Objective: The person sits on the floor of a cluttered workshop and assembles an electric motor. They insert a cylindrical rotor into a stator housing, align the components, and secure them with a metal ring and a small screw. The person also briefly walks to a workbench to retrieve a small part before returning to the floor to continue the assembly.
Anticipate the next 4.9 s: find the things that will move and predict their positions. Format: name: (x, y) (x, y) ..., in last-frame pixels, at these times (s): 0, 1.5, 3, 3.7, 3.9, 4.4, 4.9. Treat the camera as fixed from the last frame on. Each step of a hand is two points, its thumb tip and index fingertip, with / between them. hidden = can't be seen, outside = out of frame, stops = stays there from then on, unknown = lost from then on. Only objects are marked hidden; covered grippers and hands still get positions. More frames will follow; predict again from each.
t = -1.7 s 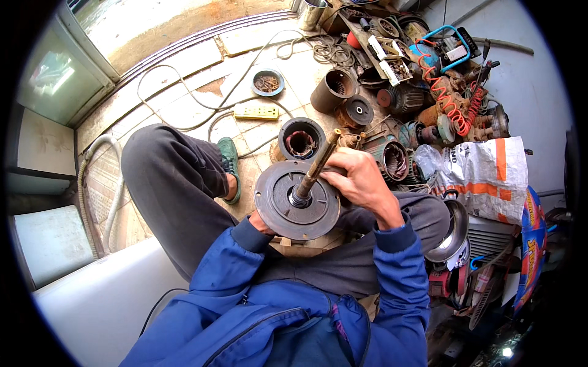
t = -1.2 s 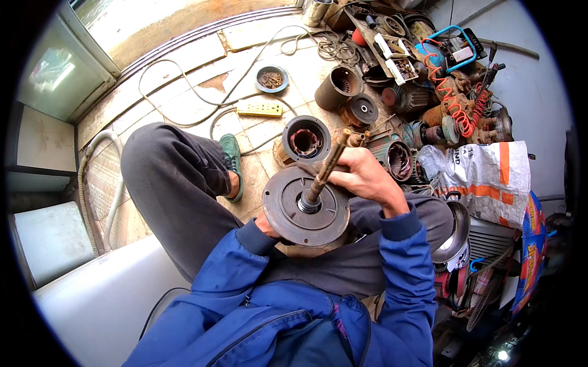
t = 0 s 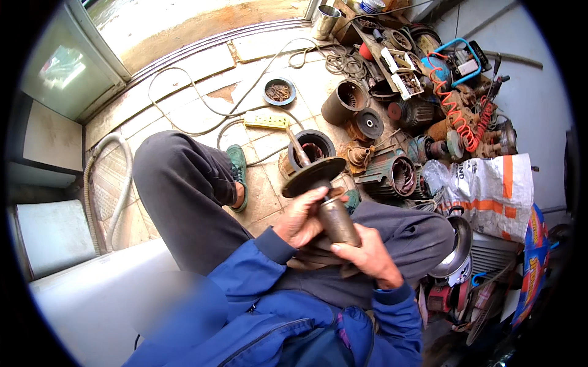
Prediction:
motor rotor with shaft and round end plate: (326, 197) (314, 143) (319, 151) (317, 151) (317, 151) (314, 151) (307, 152)
brown cloth rag: (349, 268) hidden (336, 151) (289, 203) (298, 211) (284, 119) (286, 135)
left hand: (323, 187)/(340, 188) (314, 152)/(330, 150) (286, 146)/(285, 151) (277, 171)/(279, 181) (304, 201)/(303, 196) (292, 128)/(292, 118) (288, 144)/(291, 135)
right hand: (334, 247)/(337, 234) (326, 149)/(355, 150) (333, 157)/(336, 156) (301, 189)/(295, 190) (304, 185)/(297, 189) (309, 183)/(325, 165) (304, 186)/(321, 166)

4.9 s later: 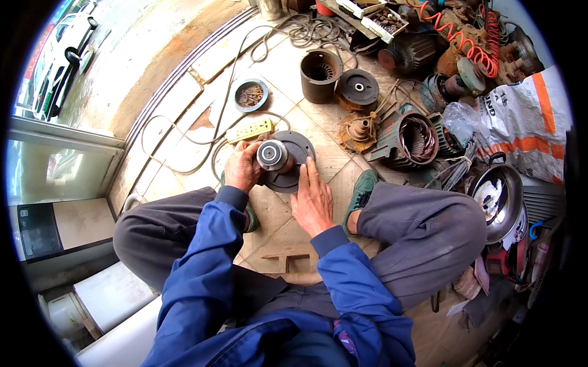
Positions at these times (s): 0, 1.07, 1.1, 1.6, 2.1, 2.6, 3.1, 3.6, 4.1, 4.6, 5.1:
motor rotor with shaft and round end plate: (281, 159) (290, 157) (290, 157) (297, 163) (297, 158) (292, 157) (285, 166) (279, 184) (286, 191) hidden hidden
brown cloth rag: (257, 147) (329, 208) (332, 205) (296, 140) (330, 194) (297, 242) (361, 157) (364, 134) (369, 140) stops
left hand: (262, 155)/(263, 145) (301, 202)/(302, 194) (302, 202)/(298, 191) (283, 173)/(259, 159) (281, 170)/(258, 157) (273, 168)/(260, 155) (267, 137)/(266, 139) (263, 149)/(262, 162) (264, 166)/(264, 167) (272, 166)/(268, 163) (271, 157)/(267, 154)
right hand: (295, 194)/(306, 166) (323, 194)/(324, 181) (331, 188)/(330, 176) (288, 140)/(280, 133) (314, 171)/(317, 166) (286, 231)/(287, 226) (356, 144)/(358, 140) (374, 130)/(372, 125) (357, 69)/(359, 70) outside outside

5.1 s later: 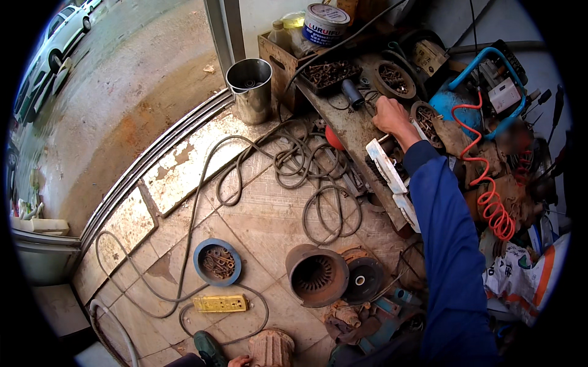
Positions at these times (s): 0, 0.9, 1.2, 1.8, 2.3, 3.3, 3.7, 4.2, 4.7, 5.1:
thin black rubber O-ring: (370, 99) (444, 108) (502, 135) outside outside outside outside hidden hidden hidden
left hand: (254, 365)/(248, 360) (253, 356)/(246, 352) (255, 350)/(249, 349) (237, 359)/(236, 355) outside unknown
right hand: (380, 116)/(382, 110) (459, 107)/(453, 108) (520, 131)/(513, 127) unknown

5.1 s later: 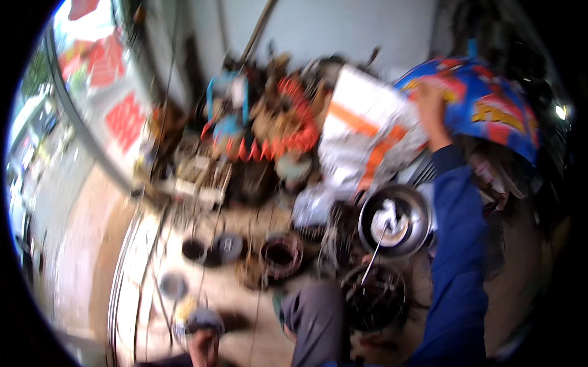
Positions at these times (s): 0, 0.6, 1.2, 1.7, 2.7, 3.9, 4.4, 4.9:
brown cloth rag: (250, 273) (250, 273) (250, 273) (254, 281) (169, 366) (160, 350) (166, 346) (170, 349)
thin black rubber O-ring: hidden (241, 342) (238, 342) (237, 343) (189, 346) (188, 343) (187, 343) (202, 353)
left hand: (210, 335)/(208, 328) (243, 344)/(239, 336) (240, 344)/(245, 344) (238, 345)/(245, 346) (197, 348)/(200, 350) (190, 347)/(190, 342) (178, 348)/(176, 344) (199, 357)/(196, 354)
right hand: (417, 85)/(420, 91) (233, 336)/(234, 334) (266, 302)/(260, 291) (262, 292)/(264, 289) (193, 344)/(182, 337) (197, 344)/(190, 339) (206, 340)/(204, 335) (212, 346)/(212, 342)

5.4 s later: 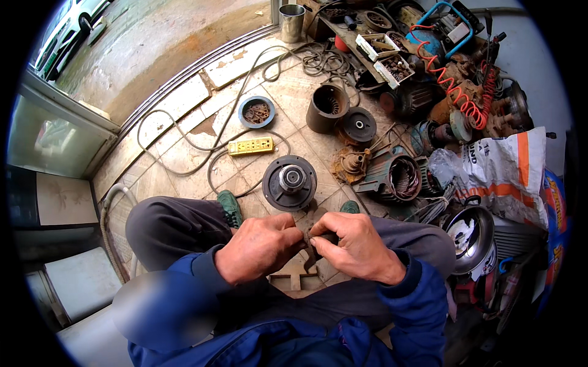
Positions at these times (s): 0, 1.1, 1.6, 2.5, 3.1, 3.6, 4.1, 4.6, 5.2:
brown cloth rag: (314, 243) (326, 236) (318, 238) (313, 228) (307, 240) (309, 238) (316, 232) (370, 184) (339, 202)
thin black rubber O-ring: (307, 238) (294, 224) (291, 223) (303, 246) (299, 242) (301, 242) (291, 231) (291, 217) (300, 157)
left hand: (298, 248)/(295, 242) (262, 225)/(263, 214) (255, 225)/(262, 217) (291, 257)/(295, 244) (280, 252)/(289, 244) (286, 252)/(289, 246) (266, 232)/(269, 225) (268, 227)/(271, 222) (276, 163)/(279, 162)
right hand: (319, 240)/(320, 232) (339, 236)/(340, 231) (337, 237)/(340, 233) (313, 249)/(314, 242) (314, 246)/(315, 241) (312, 246)/(313, 241) (330, 238)/(331, 232) (432, 165)/(440, 149) (325, 158)/(323, 153)

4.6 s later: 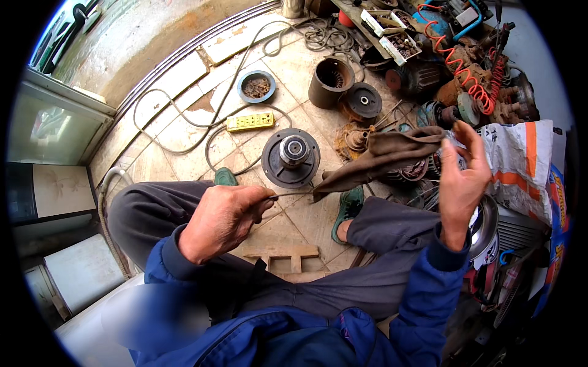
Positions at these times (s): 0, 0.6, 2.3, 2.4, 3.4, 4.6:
brown cloth rag: (381, 158) (349, 175) stops
thin black rubber O-ring: (292, 194) (302, 129) (292, 164) (292, 164) (290, 168) (291, 170)
left hand: (267, 204)/(271, 199) (277, 134)/(280, 133) (269, 170)/(268, 165) (269, 171)/(268, 165) (267, 172)/(271, 168) (267, 180)/(269, 176)
right hand: (447, 141)/(455, 125) (330, 130)/(327, 125) (316, 170)/(315, 163) (315, 170)/(315, 164) (312, 171)/(311, 170) (311, 179)/(309, 176)

